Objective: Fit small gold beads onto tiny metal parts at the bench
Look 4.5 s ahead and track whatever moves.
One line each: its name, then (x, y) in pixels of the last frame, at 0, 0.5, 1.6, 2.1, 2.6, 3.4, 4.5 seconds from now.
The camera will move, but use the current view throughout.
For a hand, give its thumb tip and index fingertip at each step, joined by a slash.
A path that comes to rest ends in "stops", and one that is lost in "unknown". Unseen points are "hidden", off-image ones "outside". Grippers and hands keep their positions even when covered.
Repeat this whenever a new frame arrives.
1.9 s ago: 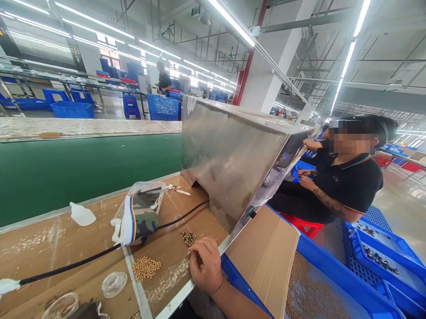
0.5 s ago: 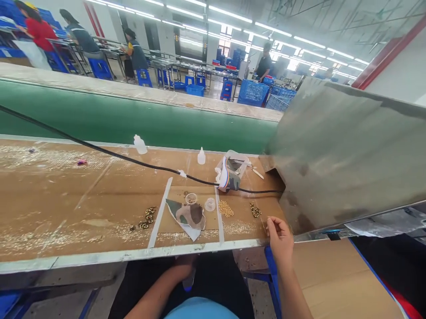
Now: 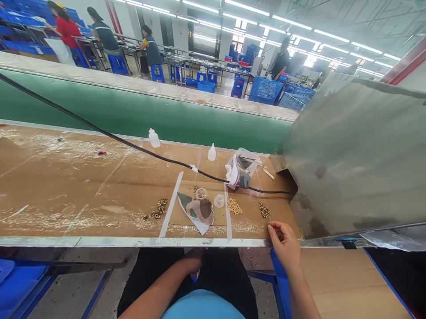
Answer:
tiny brass-coloured metal part: hidden hidden hidden (234, 245) (231, 215) (231, 217) (230, 219)
small gold bead: hidden hidden hidden (240, 213) (233, 216) (233, 218) hidden
left hand: (200, 263)/(208, 260) (202, 262)/(209, 255) (202, 263)/(211, 255) (237, 241)/(236, 246) (235, 216)/(234, 217) (235, 216)/(233, 219) (228, 219)/(233, 222)
right hand: (270, 225)/(268, 226) (245, 218)/(244, 222) (240, 213)/(237, 215) (241, 214)/(239, 215) (235, 218)/(233, 218) (235, 220)/(233, 219) (234, 221)/(231, 221)

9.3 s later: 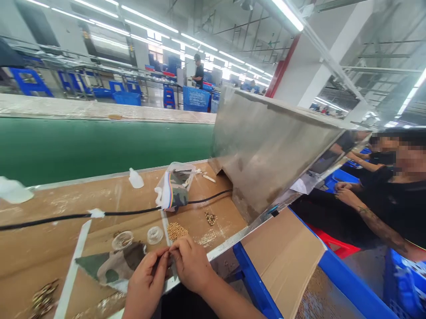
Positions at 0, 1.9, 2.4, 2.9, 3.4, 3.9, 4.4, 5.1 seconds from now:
tiny brass-coloured metal part: (168, 251) hidden hidden hidden (122, 272) (131, 274) (133, 269) (126, 270)
right hand: (173, 250)/(171, 249) (180, 243)/(176, 248) (178, 246)/(176, 245) (180, 245)/(176, 248) (176, 249)/(181, 244) (169, 245)/(177, 245) (164, 241)/(171, 240) (149, 232)/(156, 234)

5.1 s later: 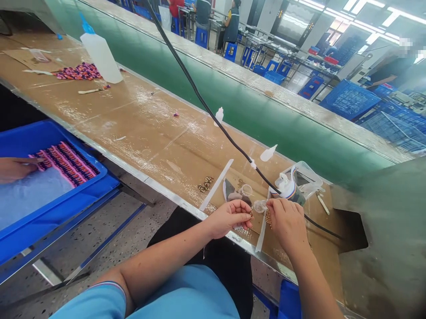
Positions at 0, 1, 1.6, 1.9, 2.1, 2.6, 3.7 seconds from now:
small gold bead: hidden hidden hidden (268, 208) (258, 213) (255, 215) (255, 219)
right hand: (269, 203)/(268, 208) (270, 203)/(270, 208) (269, 203)/(268, 208) (269, 208)/(267, 211) (261, 215)/(260, 219) (256, 216)/(255, 221) (259, 220)/(255, 223)

